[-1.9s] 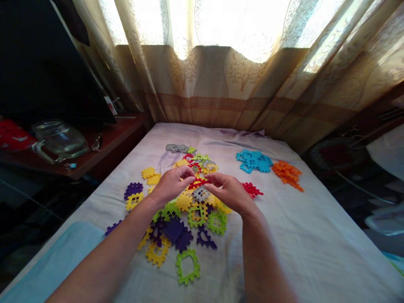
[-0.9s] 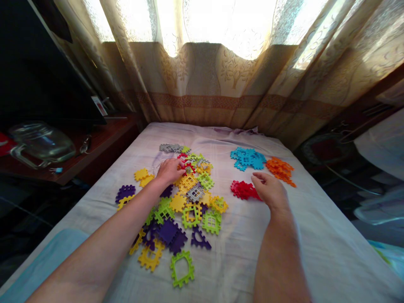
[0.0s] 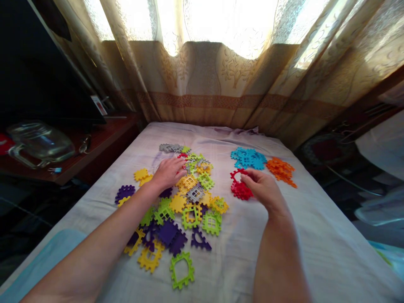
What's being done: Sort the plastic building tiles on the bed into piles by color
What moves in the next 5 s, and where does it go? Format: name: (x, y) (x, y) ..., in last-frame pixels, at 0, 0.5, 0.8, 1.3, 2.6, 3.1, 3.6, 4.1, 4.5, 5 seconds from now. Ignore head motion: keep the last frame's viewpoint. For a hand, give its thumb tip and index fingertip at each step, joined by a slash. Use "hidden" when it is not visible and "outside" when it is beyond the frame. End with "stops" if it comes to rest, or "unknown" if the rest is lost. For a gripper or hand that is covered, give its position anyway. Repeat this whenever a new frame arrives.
red ring tile: (239, 178) (239, 188) hidden hidden hidden hidden hidden hidden hidden hidden
red cut-out tile: hidden (179, 169) (179, 169) (178, 167) (248, 186) (248, 185) hidden hidden hidden hidden
red ring tile: (182, 157) (182, 157) (182, 157) (182, 157) (181, 157) (187, 150) (238, 185) hidden hidden hidden
pile of red tiles: (242, 191) (242, 191) (242, 191) (242, 191) (242, 191) (242, 191) (242, 191) (251, 187) (258, 190) (279, 195)
left hand: (186, 172)/(188, 165) (164, 173)/(164, 169) (174, 174)/(173, 164) (177, 167)/(175, 165) (184, 163)/(178, 160) (184, 153)/(183, 153) (236, 187)/(235, 181) (174, 197)/(178, 189) (155, 205)/(159, 197) (155, 206)/(159, 198)
right hand: (240, 176)/(237, 176) (254, 178)/(255, 177) (249, 176)/(248, 173) (247, 174)/(246, 172) (254, 180)/(252, 181) (258, 176)/(257, 173) (258, 175)/(260, 172) (231, 188)/(234, 180) (238, 191)/(244, 181) (263, 192)/(267, 186)

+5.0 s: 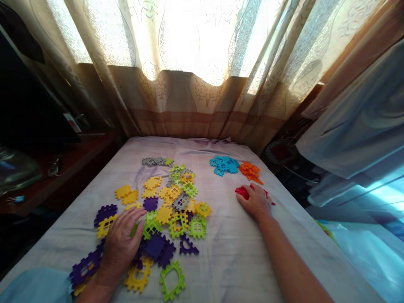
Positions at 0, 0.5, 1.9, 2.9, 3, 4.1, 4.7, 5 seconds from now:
pile of red tiles: (251, 194) (266, 192) (272, 196) stops
pile of mixed-color tiles: (160, 216) (160, 216) (155, 222) (163, 211) (163, 211) (166, 205) stops
green square frame tile: (172, 280) (172, 280) (172, 280) (185, 248) (185, 247) (231, 223) (234, 225) (234, 225)
left hand: (142, 222)/(145, 213) (143, 221)/(146, 213) (142, 265)/(134, 234) (151, 266)/(150, 254) (149, 266)/(149, 256) (139, 261)/(144, 247) stops
right hand: (240, 193)/(243, 187) (256, 190)/(261, 186) (179, 230)/(182, 212) (185, 253)/(184, 237) (183, 257)/(184, 238) (229, 228)/(228, 224) (194, 218)/(200, 212) (197, 215)/(201, 213)

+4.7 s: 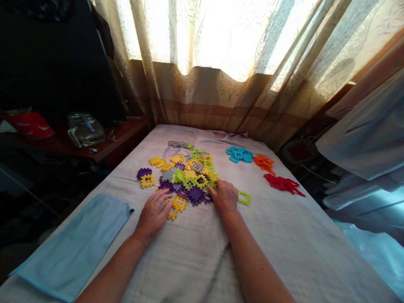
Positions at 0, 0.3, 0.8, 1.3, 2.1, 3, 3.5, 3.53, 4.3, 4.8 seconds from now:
green triangle tile: hidden (216, 184) (219, 175) (243, 181) (250, 192) hidden hidden hidden hidden hidden
green window tile: (213, 190) (213, 190) (213, 190) (213, 190) (215, 188) (248, 187) stops
left hand: (169, 202)/(171, 197) (170, 203)/(172, 198) (169, 203)/(171, 198) (167, 200)/(169, 197) (170, 187)/(170, 185) stops
right hand: (210, 187)/(215, 184) (212, 186)/(215, 186) (227, 178)/(225, 180) (252, 182)/(249, 185) (221, 186)/(219, 183) (245, 192)/(249, 186) (238, 185)/(235, 179) (234, 184)/(231, 179) (210, 187)/(207, 182) (205, 186)/(206, 186)

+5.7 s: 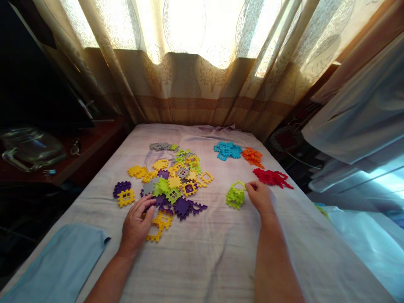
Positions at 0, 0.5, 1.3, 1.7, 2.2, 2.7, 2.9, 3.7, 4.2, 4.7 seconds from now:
green window tile: (173, 195) (173, 195) (171, 197) (172, 194) (228, 182) (228, 186) (227, 186) (225, 186) hidden hidden
small green tile: (162, 186) (162, 186) (162, 186) (162, 186) (162, 186) (162, 186) (162, 186) (169, 182) (229, 187) (227, 187)
right hand: (247, 185)/(245, 188) (224, 182)/(222, 184) (180, 192)/(179, 192) (180, 191)/(177, 189) (235, 181)/(233, 179) (233, 180)/(231, 178) (208, 179)/(205, 178) (175, 183)/(173, 181) (235, 184)/(232, 185) (176, 190)/(174, 187)

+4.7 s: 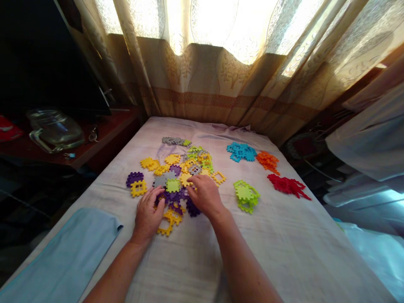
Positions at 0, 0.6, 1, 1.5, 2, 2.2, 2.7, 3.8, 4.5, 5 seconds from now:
solid green square tile: (173, 185) (171, 184) (210, 174) (240, 189) (240, 189) (240, 189) hidden hidden hidden hidden
green cut-out tile: hidden hidden hidden (208, 168) (208, 168) (208, 168) (207, 165) (243, 183) hidden hidden
left hand: (161, 199)/(164, 191) (161, 199)/(162, 188) (172, 206)/(171, 191) (203, 215)/(208, 204) (184, 203)/(182, 186) (188, 206)/(188, 189) (188, 206)/(188, 192) (187, 206)/(186, 188) (188, 206)/(187, 192) (191, 194)/(189, 186)
right hand: (188, 187)/(186, 183) (171, 190)/(174, 191) (218, 172)/(213, 170) (256, 184)/(252, 184) (193, 187)/(188, 186) (199, 177)/(194, 174) (211, 166)/(212, 162) (202, 172)/(197, 169) (208, 171)/(215, 170) (210, 169)/(213, 170)

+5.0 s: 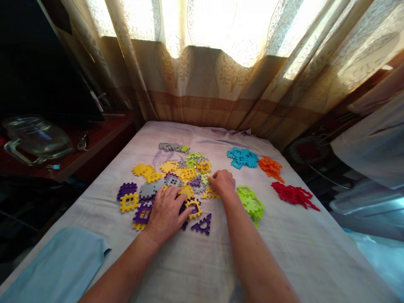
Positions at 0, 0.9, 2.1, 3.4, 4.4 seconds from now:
green toothed tile: (206, 179) (209, 179) (244, 189) hidden hidden
yellow cut-out tile: (204, 167) (204, 167) (203, 167) hidden (218, 171)
small grey tile: hidden (204, 160) (204, 160) (223, 167) (224, 168)
left hand: (190, 208)/(187, 198) (195, 211)/(197, 196) stops
right hand: (210, 177)/(213, 178) (211, 180)/(212, 175) (212, 172)/(204, 165) (208, 173)/(204, 170) (238, 187)/(237, 188)

